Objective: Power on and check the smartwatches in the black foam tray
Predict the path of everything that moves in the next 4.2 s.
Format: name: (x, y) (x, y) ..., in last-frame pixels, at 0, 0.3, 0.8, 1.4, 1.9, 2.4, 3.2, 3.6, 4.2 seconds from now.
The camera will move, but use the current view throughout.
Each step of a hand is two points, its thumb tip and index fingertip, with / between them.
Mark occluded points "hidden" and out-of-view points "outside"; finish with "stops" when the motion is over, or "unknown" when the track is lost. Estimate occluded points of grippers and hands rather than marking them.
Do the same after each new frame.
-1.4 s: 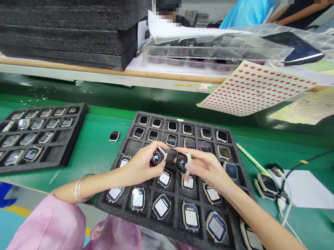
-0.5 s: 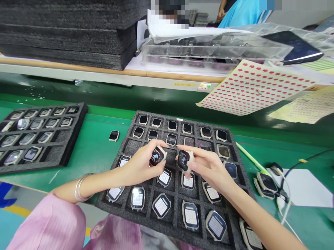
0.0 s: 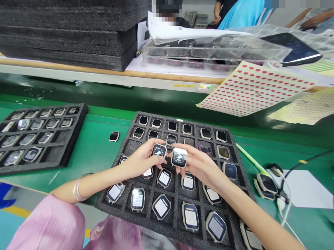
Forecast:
silver square smartwatch: (159, 152) (162, 154) (163, 156) (157, 154) (156, 154) (153, 153) (149, 158) (147, 160) (147, 160)
silver square smartwatch: (179, 158) (181, 157) (182, 159) (175, 154) (171, 163) stops
silver square smartwatch: hidden hidden hidden hidden (188, 165) (188, 165) (188, 165) (191, 169) (195, 175)
silver square smartwatch: hidden hidden hidden hidden hidden (207, 168) (214, 183) (232, 182) (222, 156)
left hand: (165, 158)/(166, 144) (164, 158)/(169, 145) (164, 159)/(169, 146) (163, 156)/(163, 146) (162, 154)/(161, 146) (159, 162)/(161, 145) (164, 163)/(161, 157) (196, 172)/(193, 166) (198, 179)/(192, 173)
right hand: (183, 156)/(173, 145) (181, 157)/(174, 142) (179, 158)/(174, 145) (174, 162)/(170, 148) (183, 156)/(179, 147) (202, 164)/(199, 160) (212, 184)/(208, 173) (222, 180)/(221, 181) (226, 151)/(213, 139)

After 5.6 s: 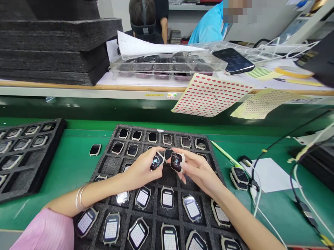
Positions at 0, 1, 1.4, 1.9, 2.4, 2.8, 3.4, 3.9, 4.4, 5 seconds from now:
silver square smartwatch: (177, 162) (179, 166) (179, 166) (179, 164) (182, 160) (183, 163) (178, 165) (180, 166) (181, 168) (182, 169)
right hand: (181, 163)/(172, 147) (182, 167)/(173, 152) (182, 167)/(174, 152) (183, 164)/(173, 147) (183, 160)/(176, 143) (183, 160)/(177, 145) (182, 167)/(175, 154) (184, 168)/(175, 152) (183, 171)/(175, 155) (185, 172)/(177, 154)

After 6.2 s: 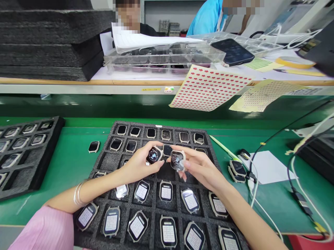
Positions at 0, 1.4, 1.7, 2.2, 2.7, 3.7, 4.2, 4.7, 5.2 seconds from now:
silver square smartwatch: (153, 156) (159, 155) (161, 158) (168, 163) (162, 178) stops
silver square smartwatch: (177, 160) (181, 156) (188, 155) (197, 160) (200, 153) (185, 152) (164, 155) (162, 160) (162, 162)
silver square smartwatch: (116, 144) (116, 144) (116, 144) (116, 144) (114, 147) (111, 153) (131, 152) (132, 158) (130, 161)
left hand: (160, 162)/(163, 147) (166, 159)/(164, 147) (168, 170)/(167, 148) (172, 174)/(173, 156) (134, 136)/(128, 134) (119, 148)/(117, 149) (143, 150)/(146, 142) (144, 161)/(144, 141) (141, 163)/(146, 144)
right hand: (181, 160)/(172, 146) (184, 153)/(176, 139) (194, 152)/(184, 139) (202, 157)/(194, 145) (200, 154)/(197, 143) (189, 149)/(182, 137) (169, 151)/(159, 140) (165, 158)/(157, 145) (165, 164)/(157, 149)

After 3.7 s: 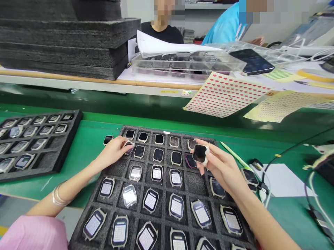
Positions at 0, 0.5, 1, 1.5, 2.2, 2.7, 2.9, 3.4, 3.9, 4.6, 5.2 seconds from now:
silver square smartwatch: (200, 153) (180, 153) (177, 158) (177, 160) (181, 163) (182, 162) (181, 161) (185, 164) (179, 160) (181, 162) (190, 175)
silver square smartwatch: (128, 147) (153, 146) (152, 152) (151, 155) (153, 157) (153, 157) (152, 156) (152, 157) (154, 152) (158, 154) (157, 158)
left hand: (134, 145)/(131, 145) (160, 147)/(162, 141) (159, 158)/(160, 140) (156, 159)/(162, 143) (157, 163)/(164, 147) (157, 162)/(164, 146) (156, 161)/(162, 147) (156, 163)/(162, 147) (160, 159)/(160, 146) (159, 159)/(162, 148) (158, 163)/(163, 151)
right hand: (205, 151)/(197, 139) (185, 151)/(175, 140) (181, 157)/(172, 145) (181, 162)/(172, 149) (184, 166)/(173, 151) (184, 164)/(175, 150) (185, 162)/(175, 149) (188, 165)/(178, 152) (182, 159)/(173, 148) (181, 160)/(173, 147) (188, 183)/(181, 162)

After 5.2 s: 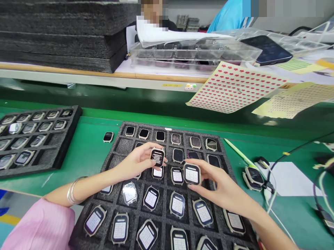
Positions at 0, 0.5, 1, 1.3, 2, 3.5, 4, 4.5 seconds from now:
silver square smartwatch: (192, 174) (201, 182) stops
silver square smartwatch: (157, 158) (154, 160) (131, 146) (136, 149) (152, 150) (153, 157) stops
silver square smartwatch: hidden (221, 184) (218, 185) (226, 185) (183, 152) (185, 163) (186, 160) (189, 163)
left hand: (159, 161)/(163, 149) (161, 159)/(162, 152) (139, 155)/(139, 137) (144, 157)/(145, 140) (159, 156)/(161, 144) (159, 163)/(165, 150) stops
right hand: (190, 183)/(183, 161) (211, 187)/(207, 173) (215, 184)/(218, 178) (217, 183)/(220, 182) (189, 152)/(180, 140) (192, 165)/(180, 150) (191, 161)/(179, 148) (194, 164)/(183, 149)

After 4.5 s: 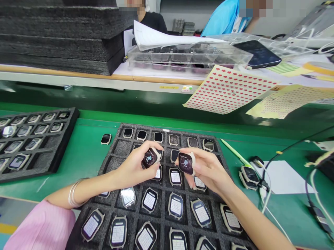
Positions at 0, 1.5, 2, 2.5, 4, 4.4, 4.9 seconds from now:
silver square smartwatch: (150, 158) (157, 159) (154, 162) (146, 155) (152, 157) (152, 160) (152, 161)
silver square smartwatch: (186, 163) (184, 163) (224, 185) (221, 185) hidden hidden hidden
silver square smartwatch: (210, 162) (210, 162) (210, 162) (210, 162) (176, 161) stops
left hand: (156, 163)/(162, 150) (157, 164)/(162, 150) (160, 162)/(161, 154) (153, 164)/(152, 147) (158, 164)/(162, 150) (157, 165)/(162, 152) (159, 168)/(163, 154)
right hand: (191, 164)/(180, 150) (181, 176)/(177, 147) (223, 191)/(216, 173) (206, 156)/(207, 156) (182, 161)/(169, 149) (182, 163)/(169, 150) (184, 165)/(170, 150)

